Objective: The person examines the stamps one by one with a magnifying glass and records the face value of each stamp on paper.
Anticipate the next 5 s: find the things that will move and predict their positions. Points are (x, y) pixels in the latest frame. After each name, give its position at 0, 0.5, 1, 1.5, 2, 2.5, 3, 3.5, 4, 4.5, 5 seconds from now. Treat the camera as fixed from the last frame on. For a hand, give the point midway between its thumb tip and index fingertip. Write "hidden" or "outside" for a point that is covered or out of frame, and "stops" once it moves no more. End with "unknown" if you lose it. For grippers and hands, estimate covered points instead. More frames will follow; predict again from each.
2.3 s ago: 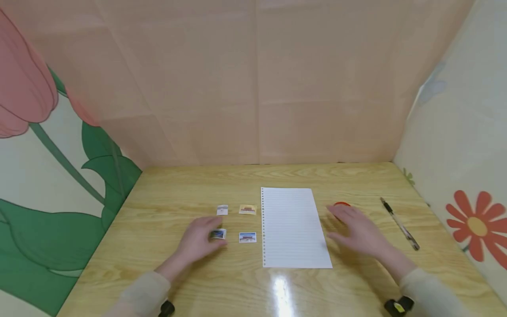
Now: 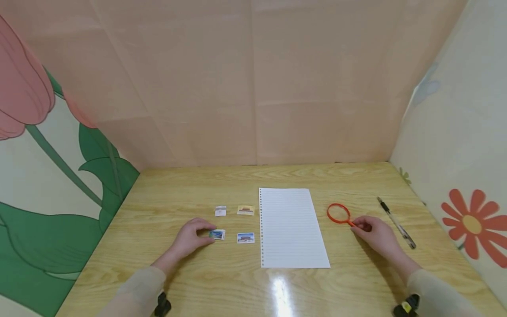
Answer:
red magnifying glass: (344, 217) (341, 219) (313, 220) (273, 224) (238, 231) (224, 234) (223, 235) (225, 235) (225, 235) (226, 233) (265, 226)
right hand: (362, 228) (362, 227) (335, 226) (294, 228) (260, 233) (247, 235) (245, 235) (246, 235) (247, 235) (248, 235) (287, 229)

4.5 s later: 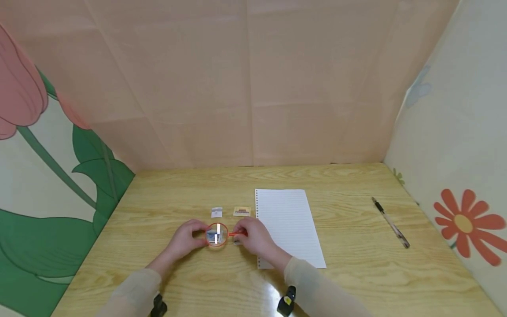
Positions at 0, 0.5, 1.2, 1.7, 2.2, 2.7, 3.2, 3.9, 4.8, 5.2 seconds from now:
red magnifying glass: (223, 234) (261, 226) (330, 210) (344, 208) stops
right hand: (245, 236) (283, 230) (350, 218) (364, 215) (365, 216) (375, 210) (388, 203) (390, 210) (391, 212) (393, 213)

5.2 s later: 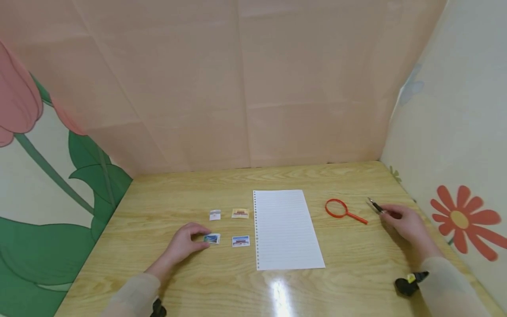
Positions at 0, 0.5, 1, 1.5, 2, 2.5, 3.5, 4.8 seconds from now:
black and clear pen: (391, 219) (374, 218) (345, 221) (315, 227) (313, 209) (296, 199) (282, 200) (282, 203)
right hand: (391, 211) (371, 210) (341, 210) (318, 212) (305, 202) (289, 199) (277, 206) (278, 212)

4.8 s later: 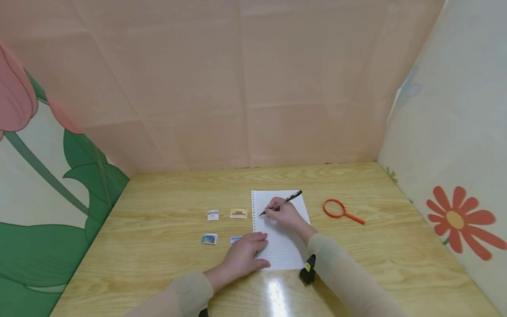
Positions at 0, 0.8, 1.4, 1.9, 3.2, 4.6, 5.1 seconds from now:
black and clear pen: (280, 203) (280, 206) (280, 203) (283, 206) (286, 206) (288, 202) (294, 202)
right hand: (276, 212) (277, 213) (277, 208) (279, 212) (283, 212) (283, 208) (288, 207)

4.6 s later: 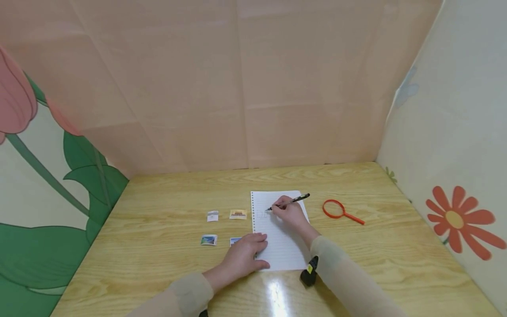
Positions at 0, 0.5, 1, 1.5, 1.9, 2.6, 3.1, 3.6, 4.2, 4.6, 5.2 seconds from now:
black and clear pen: (288, 203) (293, 202) (289, 203) (289, 204) (293, 204) (289, 208) (292, 206) (297, 207) (304, 207) (323, 208) (350, 220)
right hand: (283, 208) (288, 208) (286, 208) (287, 210) (289, 210) (287, 213) (288, 212) (293, 214) (296, 208) (313, 206) (346, 205)

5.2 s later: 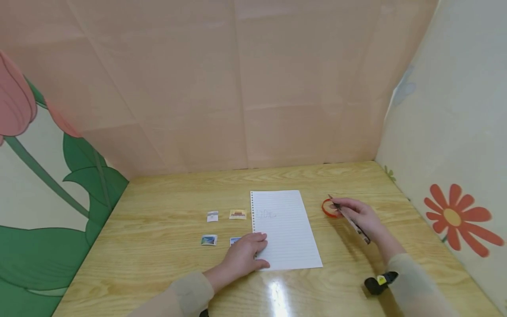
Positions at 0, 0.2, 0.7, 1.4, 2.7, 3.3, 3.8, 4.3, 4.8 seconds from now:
black and clear pen: (349, 218) (354, 219) (366, 218) (383, 221) stops
right hand: (345, 204) (349, 203) (364, 201) (382, 205) (377, 203) (355, 210) (355, 212) (356, 214) (356, 216)

